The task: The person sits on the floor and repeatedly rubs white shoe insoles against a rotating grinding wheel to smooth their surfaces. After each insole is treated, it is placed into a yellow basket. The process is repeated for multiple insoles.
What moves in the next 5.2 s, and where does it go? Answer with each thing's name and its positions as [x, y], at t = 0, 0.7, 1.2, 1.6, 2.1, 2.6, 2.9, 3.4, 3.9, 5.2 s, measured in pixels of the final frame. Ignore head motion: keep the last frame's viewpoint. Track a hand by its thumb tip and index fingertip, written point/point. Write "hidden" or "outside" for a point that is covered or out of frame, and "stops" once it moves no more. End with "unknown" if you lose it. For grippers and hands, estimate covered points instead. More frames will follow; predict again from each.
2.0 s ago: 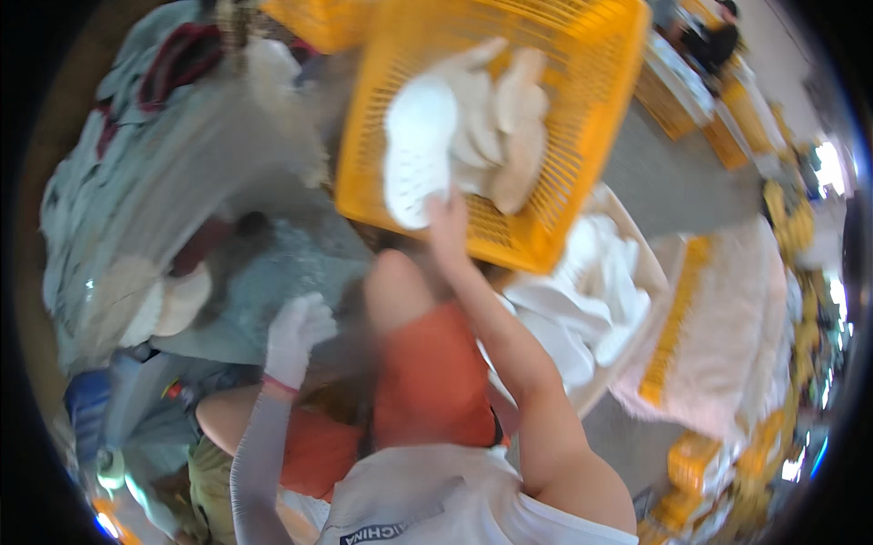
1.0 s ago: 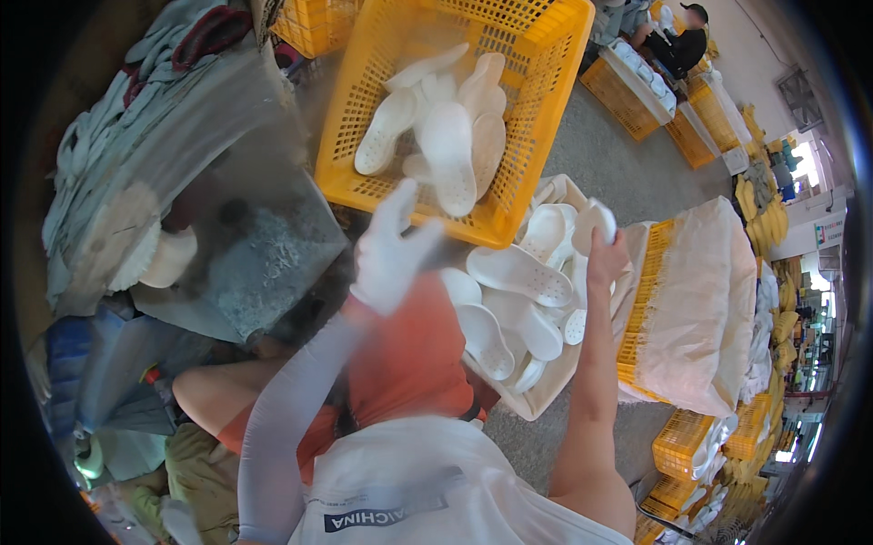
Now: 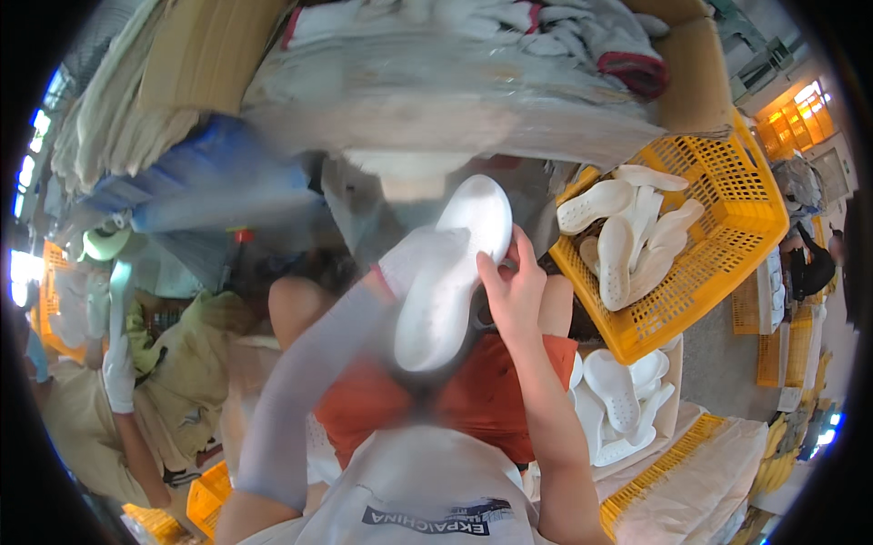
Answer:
white perforated shoe insole: [615, 259] [615, 259] [615, 259] [509, 259] [491, 203] [448, 201] [469, 235] [455, 197] [450, 239] [484, 186]
white shoe insole: [452, 275] [618, 397] hidden hidden hidden hidden hidden hidden hidden hidden
left hand: [459, 237]/[472, 236] [514, 323]/[525, 300] [475, 275]/[481, 277] [509, 246]/[512, 240] [469, 187]/[480, 180] [437, 219]/[423, 200] [463, 203]/[465, 195] [437, 215]/[423, 199] [440, 209]/[445, 212] [469, 185]/[491, 184]
right hand: [479, 251]/[502, 225] [634, 373]/[646, 349] [613, 285]/[622, 280] [555, 319]/[580, 278] [518, 227]/[539, 204] [476, 197]/[486, 192] [473, 216]/[496, 194] [492, 220]/[488, 198] [458, 206]/[470, 187] [494, 220]/[524, 186]

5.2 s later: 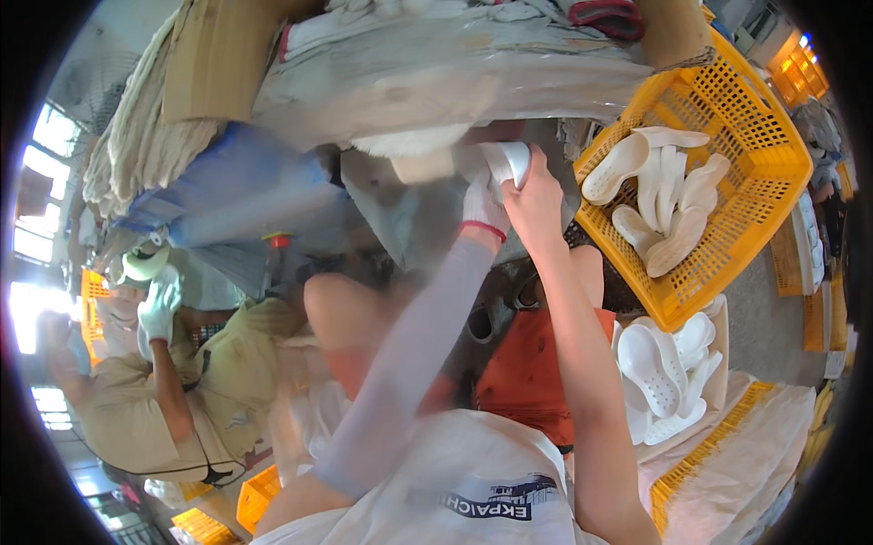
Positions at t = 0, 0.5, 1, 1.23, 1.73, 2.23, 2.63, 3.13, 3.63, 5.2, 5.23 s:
white perforated shoe insole: [502, 163] [504, 221] [486, 208] [483, 242] [474, 192] [482, 199] [474, 202] [487, 246] [469, 255] hidden hidden
left hand: [486, 163]/[508, 160] [449, 203]/[458, 206] [433, 191]/[461, 197] [429, 199]/[456, 201] [440, 176]/[461, 180] [440, 173]/[453, 174] [441, 177]/[459, 179] [437, 172]/[453, 163] [413, 189]/[430, 187] [457, 254]/[463, 264] [459, 252]/[465, 261]
right hand: [511, 191]/[535, 154] [482, 278]/[493, 257] [434, 248]/[459, 240] [436, 270]/[457, 258] [445, 217]/[463, 205] [447, 228]/[457, 211] [457, 229]/[471, 230] [449, 236]/[455, 208] [446, 225]/[452, 205] [656, 237]/[659, 246] [658, 235]/[662, 243]

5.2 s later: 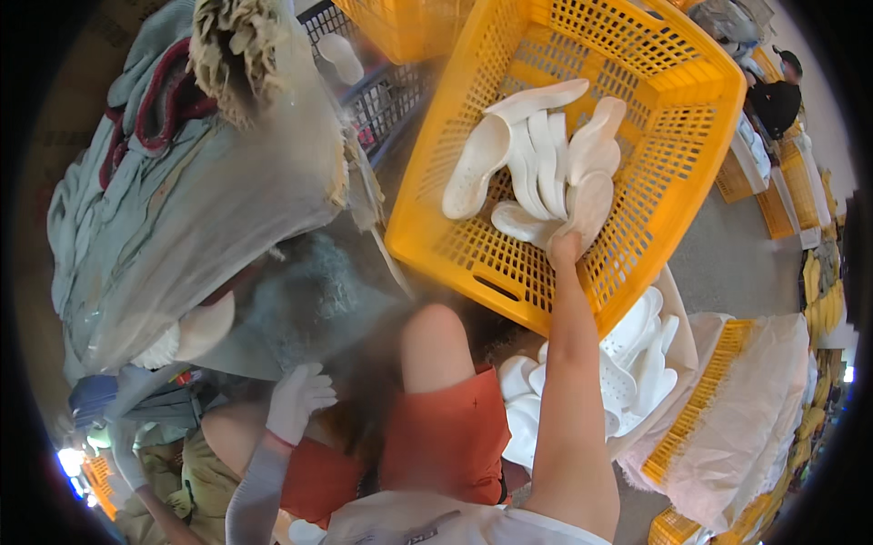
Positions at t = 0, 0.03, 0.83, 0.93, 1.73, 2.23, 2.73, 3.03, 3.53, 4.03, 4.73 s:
white perforated shoe insole: [584, 215] [585, 216] [337, 252] [335, 248] [355, 278] [328, 263] [296, 291] [299, 321] [358, 350] [366, 343] [289, 334]
left hand: [305, 362]/[321, 362] [303, 362]/[319, 361] [297, 254]/[306, 234] [296, 252]/[308, 233] [308, 269]/[310, 258] [296, 265]/[308, 251] [266, 312]/[265, 300] [272, 323]/[280, 312] [302, 360]/[313, 333] [279, 362]/[295, 331] [239, 313]/[273, 307]
right hand: [554, 223]/[563, 230] [556, 221]/[564, 225] [315, 313]/[337, 262] [308, 302]/[327, 257] [331, 331]/[345, 279] [307, 325]/[305, 286] [285, 288]/[289, 281] [283, 286]/[296, 268] [352, 370]/[358, 343] [372, 358]/[368, 352] [243, 407]/[250, 394]

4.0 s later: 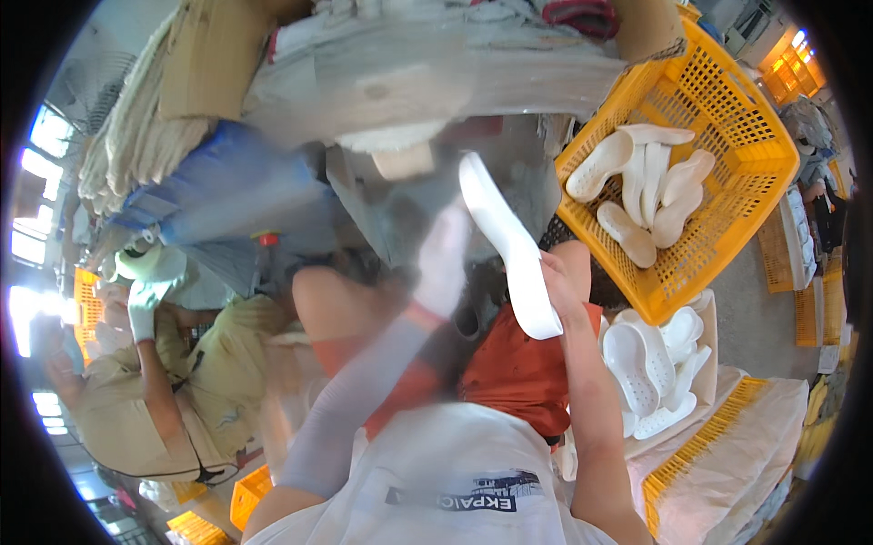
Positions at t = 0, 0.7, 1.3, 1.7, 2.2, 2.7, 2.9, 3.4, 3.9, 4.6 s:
white perforated shoe insole: [510, 245] [434, 214] [444, 193] [454, 210] [473, 246] [435, 237] [436, 248] [456, 242] [451, 226] [457, 256]
left hand: [466, 215]/[479, 201] [407, 181]/[445, 187] [430, 176]/[453, 180] [425, 169]/[442, 170] [433, 205]/[433, 193] [443, 203]/[451, 203] [443, 201]/[440, 194] [429, 192]/[452, 197] [423, 183]/[446, 187] [430, 178]/[447, 175]
right hand: [516, 256]/[506, 255] [411, 241]/[431, 228] [432, 221]/[451, 208] [421, 231]/[434, 204] [484, 334]/[486, 320] [439, 294]/[448, 289] [440, 295]/[446, 291] [465, 309]/[476, 303] [437, 248]/[447, 243] [435, 240]/[442, 207]

